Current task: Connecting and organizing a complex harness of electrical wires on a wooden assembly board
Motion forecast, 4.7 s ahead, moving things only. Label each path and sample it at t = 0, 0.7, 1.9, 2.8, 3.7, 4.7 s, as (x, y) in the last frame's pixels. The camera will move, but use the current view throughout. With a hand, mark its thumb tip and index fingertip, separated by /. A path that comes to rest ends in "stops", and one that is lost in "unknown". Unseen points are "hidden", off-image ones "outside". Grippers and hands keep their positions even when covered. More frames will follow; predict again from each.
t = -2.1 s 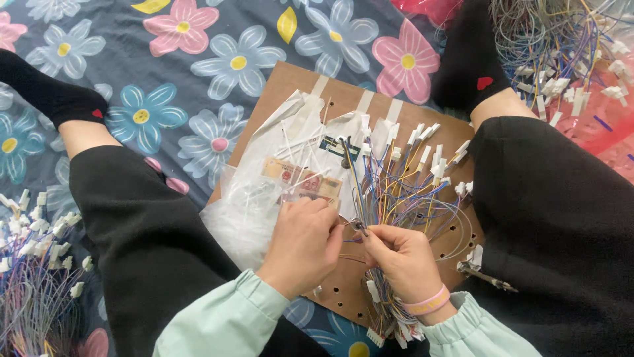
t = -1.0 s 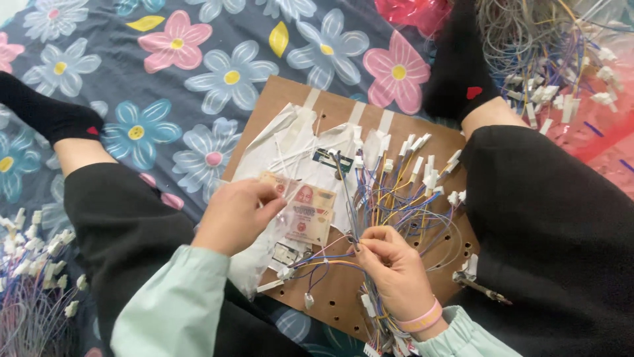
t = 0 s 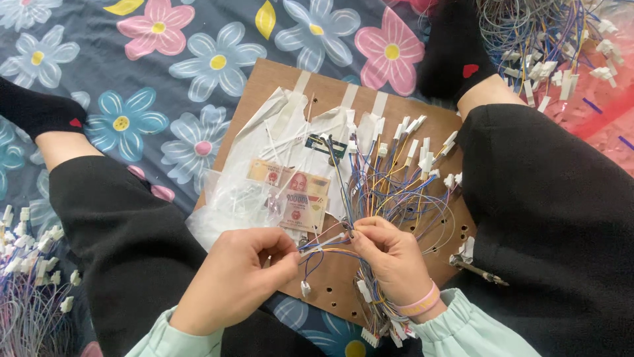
white zip tie: (323, 243) (333, 237) (336, 234) (339, 226) stops
left hand: (292, 264)/(292, 271) (312, 253)/(304, 257) (314, 245)/(319, 242) (324, 239)/(328, 229) (330, 242)/(328, 242) (329, 244)/(333, 242)
right hand: (354, 240)/(345, 239) (354, 240)/(346, 240) (353, 239)/(345, 237) (369, 223)/(354, 222) (362, 226)/(354, 221) (358, 231)/(351, 219)

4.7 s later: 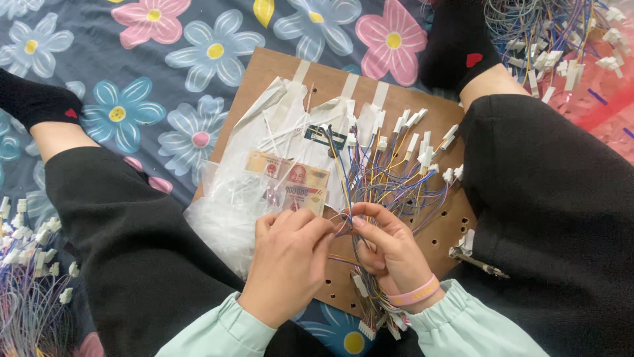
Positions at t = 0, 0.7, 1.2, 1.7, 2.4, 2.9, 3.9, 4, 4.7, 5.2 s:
left hand: (331, 236)/(335, 234) (326, 229)/(320, 244) (328, 226)/(317, 237) (336, 236)/(339, 231) (335, 231)/(331, 220) (336, 232)/(333, 205) (336, 224)/(329, 199) (337, 224)/(325, 203) (338, 229)/(330, 214) (318, 237)/(327, 227)
right hand: (361, 223)/(353, 210) (360, 227)/(356, 211) (360, 233)/(364, 222) (356, 230)/(358, 220) (355, 231)/(357, 223) (356, 231)/(358, 223) (358, 232)/(356, 223) stops

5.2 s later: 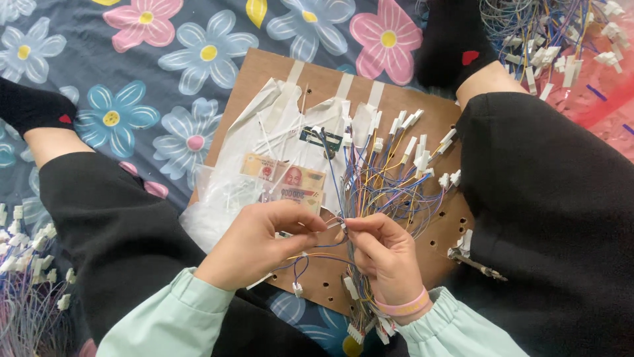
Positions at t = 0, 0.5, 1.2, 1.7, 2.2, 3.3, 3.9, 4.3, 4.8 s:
multicolored wire harness with white connectors: (367, 213) (366, 211) (367, 211) (374, 209) (371, 212) (370, 212) (370, 213) (379, 211) (383, 215)
white zip tie: (332, 223) (329, 223) (341, 231) (348, 230) (344, 229) (345, 227) hidden hidden hidden
left hand: (314, 244)/(323, 234) (313, 238)/(312, 229) (329, 251)/(336, 236) (343, 248)/(346, 240) (337, 242)/(331, 243) (337, 231)/(336, 226) (357, 227)/(350, 229) (363, 224)/(368, 218) (390, 211)/(392, 197)

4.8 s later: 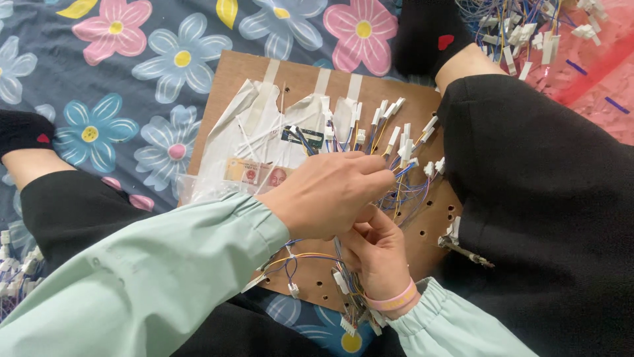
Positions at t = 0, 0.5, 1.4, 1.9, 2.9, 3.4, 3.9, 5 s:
multicolored wire harness with white connectors: (363, 208) (361, 209) (374, 185) (371, 200) (362, 200) (363, 200) (370, 198) (344, 207)
left hand: (368, 204)/(368, 191) (345, 198)/(338, 203) (375, 229)/(370, 227) (354, 204)/(349, 203) (352, 197)/(351, 199) (346, 198)/(350, 196) (358, 198)/(354, 200) (249, 253)/(266, 250)
right hand: (341, 230)/(343, 218) (340, 234)/(335, 226) (349, 234)/(351, 228) (341, 226)/(336, 217) (343, 223)/(341, 216) (341, 219)/(340, 218) (342, 225)/(343, 220) (333, 212)/(325, 213)

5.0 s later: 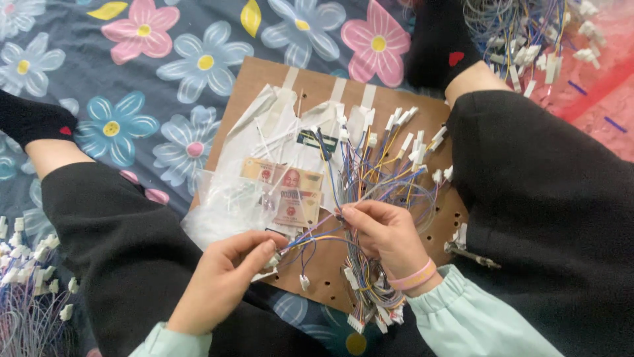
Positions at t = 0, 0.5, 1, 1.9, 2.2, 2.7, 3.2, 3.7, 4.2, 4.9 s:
left hand: (271, 248)/(286, 247) (266, 269)/(277, 250) (334, 251)/(340, 241) (309, 191)/(317, 191) (304, 204)/(305, 205) (317, 168)/(323, 163) (324, 172)/(342, 158) (321, 180)/(329, 170) (256, 297)/(249, 287) (328, 328)/(312, 328)
right hand: (352, 213)/(343, 214) (348, 216)/(340, 216) (364, 208)/(361, 212) (363, 208)/(359, 214) (362, 210)/(349, 211) (355, 216)/(345, 223) (355, 217)/(344, 222) (366, 212)/(345, 221) (419, 177)/(409, 169) (399, 194)/(399, 188)

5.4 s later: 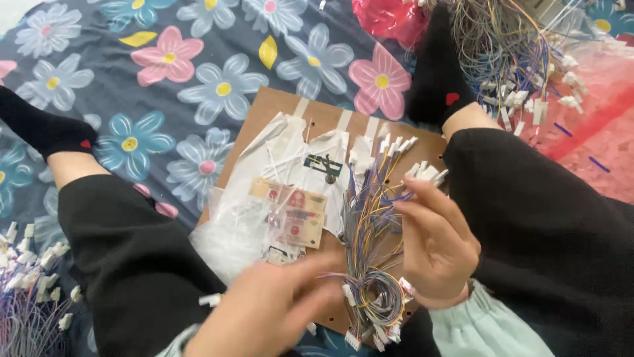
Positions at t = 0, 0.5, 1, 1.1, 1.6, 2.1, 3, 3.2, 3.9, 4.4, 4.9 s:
left hand: (327, 303)/(341, 276) (379, 225)/(399, 202) (327, 228)/(331, 223) (313, 208)/(317, 199) (292, 178)/(306, 172) (324, 236)/(350, 226) (332, 201)/(336, 193) (340, 210)/(338, 206) (382, 316)/(375, 318) (346, 252)/(342, 254) (349, 245)/(352, 243)
right hand: (396, 213)/(396, 206) (399, 214)/(423, 184) (379, 208)/(374, 196) (380, 209)/(382, 177) (429, 241)/(424, 220) (369, 205)/(361, 195) (403, 218)/(402, 208) (418, 229)/(408, 216) (376, 215)/(374, 216) (398, 218)/(390, 214) (422, 256)/(408, 261)

